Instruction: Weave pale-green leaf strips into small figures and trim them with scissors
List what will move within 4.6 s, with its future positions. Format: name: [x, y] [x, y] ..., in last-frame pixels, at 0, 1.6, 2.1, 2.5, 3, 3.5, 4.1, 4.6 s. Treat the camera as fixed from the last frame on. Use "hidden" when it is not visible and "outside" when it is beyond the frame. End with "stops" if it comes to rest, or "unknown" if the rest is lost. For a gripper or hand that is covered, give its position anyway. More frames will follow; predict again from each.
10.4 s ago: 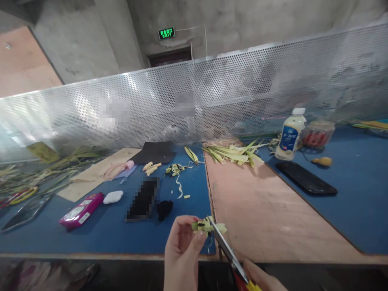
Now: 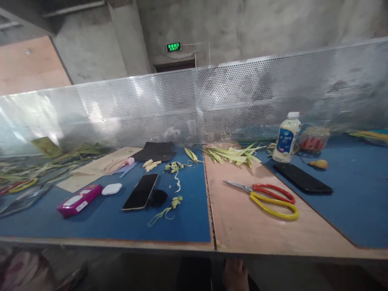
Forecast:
scissors with yellow and red handles: [262, 196] hidden hidden [229, 159] [228, 160] stops
woven pale-green leaf figure: [173, 205] [191, 165] [196, 154] [203, 157] [213, 162] stops

